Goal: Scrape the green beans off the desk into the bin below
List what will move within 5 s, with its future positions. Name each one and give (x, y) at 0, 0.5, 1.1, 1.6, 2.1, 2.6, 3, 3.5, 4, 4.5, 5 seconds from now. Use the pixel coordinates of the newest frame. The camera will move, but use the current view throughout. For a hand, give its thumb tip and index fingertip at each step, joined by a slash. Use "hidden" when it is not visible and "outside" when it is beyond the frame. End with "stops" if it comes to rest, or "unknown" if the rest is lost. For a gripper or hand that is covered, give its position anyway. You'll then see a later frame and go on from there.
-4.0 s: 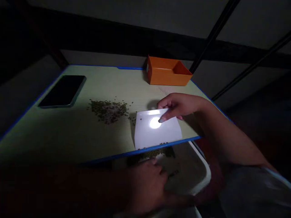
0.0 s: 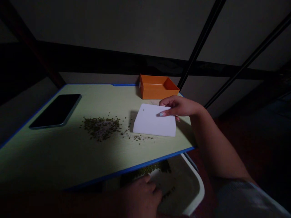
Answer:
white plastic scraper: (155, 120) (157, 123) (158, 123) (160, 124) (162, 126) (160, 125) (159, 125) (157, 126) (154, 128) (153, 132) (151, 141)
right hand: (160, 118)/(165, 115) (161, 121)/(165, 118) (162, 120)/(167, 118) (163, 120)/(167, 119) (165, 122)/(168, 121) (162, 122)/(167, 120) (161, 121)/(165, 120) (160, 123)/(164, 121) (158, 127)/(163, 122) (157, 131)/(163, 126) (154, 138)/(161, 132)

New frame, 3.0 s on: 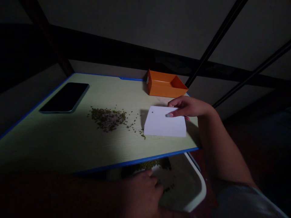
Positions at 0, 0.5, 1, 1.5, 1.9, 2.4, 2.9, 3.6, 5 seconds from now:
white plastic scraper: (165, 122) (163, 123) (160, 125) (158, 128) (156, 136) (157, 138) (156, 138) (155, 138) (160, 125)
left hand: outside/(180, 207) outside/(182, 209) outside/(175, 212) outside/(179, 211) outside/(177, 211) outside/(172, 211) outside/(171, 206) outside/(170, 210) outside/(184, 213)
right hand: (168, 118)/(172, 117) (167, 120)/(170, 118) (164, 123)/(170, 120) (163, 127)/(169, 123) (160, 134)/(167, 129) (160, 135)/(164, 131) (160, 134)/(165, 131) (160, 133)/(166, 130) (166, 122)/(171, 120)

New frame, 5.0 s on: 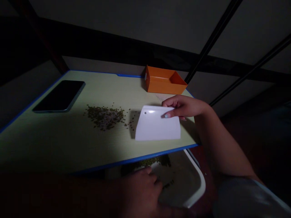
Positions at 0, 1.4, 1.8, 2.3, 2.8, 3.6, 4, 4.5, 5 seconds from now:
white plastic scraper: (158, 123) (173, 121) (177, 126) (178, 120) (178, 124) (171, 127) (169, 120) (171, 116) (167, 121)
left hand: outside/(183, 208) outside/(193, 215) stops
right hand: (164, 120)/(170, 118) (178, 117)/(179, 116) (183, 120)/(181, 118) (184, 117)/(183, 116) (182, 120)/(182, 118) (175, 125)/(176, 123) (174, 119)/(175, 118) (177, 115)/(178, 114) (173, 119)/(175, 118)

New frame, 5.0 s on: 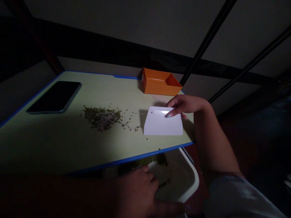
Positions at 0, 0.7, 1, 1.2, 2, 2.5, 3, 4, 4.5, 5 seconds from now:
white plastic scraper: (163, 121) (162, 118) (163, 119) (163, 120) (162, 130) (161, 133) (160, 134) stops
right hand: (169, 119)/(170, 118) (168, 116)/(170, 116) (168, 118)/(171, 117) (169, 118)/(170, 117) (166, 127)/(169, 126) (165, 131)/(169, 128) (163, 130)/(166, 128) stops

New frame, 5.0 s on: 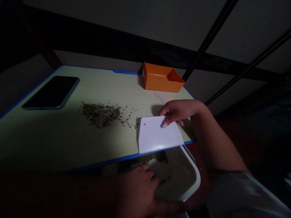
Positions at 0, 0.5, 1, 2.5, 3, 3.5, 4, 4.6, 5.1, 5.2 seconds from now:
white plastic scraper: (160, 133) (157, 108) (158, 107) (164, 109) (165, 113) (164, 113) (163, 115) (164, 116) stops
right hand: (163, 129)/(167, 126) (165, 107)/(169, 108) (162, 103)/(168, 105) (164, 98)/(162, 98) (163, 101)/(162, 103) stops

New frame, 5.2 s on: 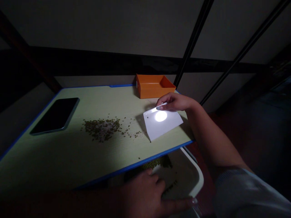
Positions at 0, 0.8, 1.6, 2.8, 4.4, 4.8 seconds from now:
white plastic scraper: (162, 122) (160, 127) (153, 137) (154, 140) (167, 118) (164, 118)
right hand: (158, 111)/(158, 112) (158, 118)/(168, 113) (155, 128)/(164, 122) (154, 132)/(161, 127) (165, 112)/(168, 110) (162, 112)/(165, 111)

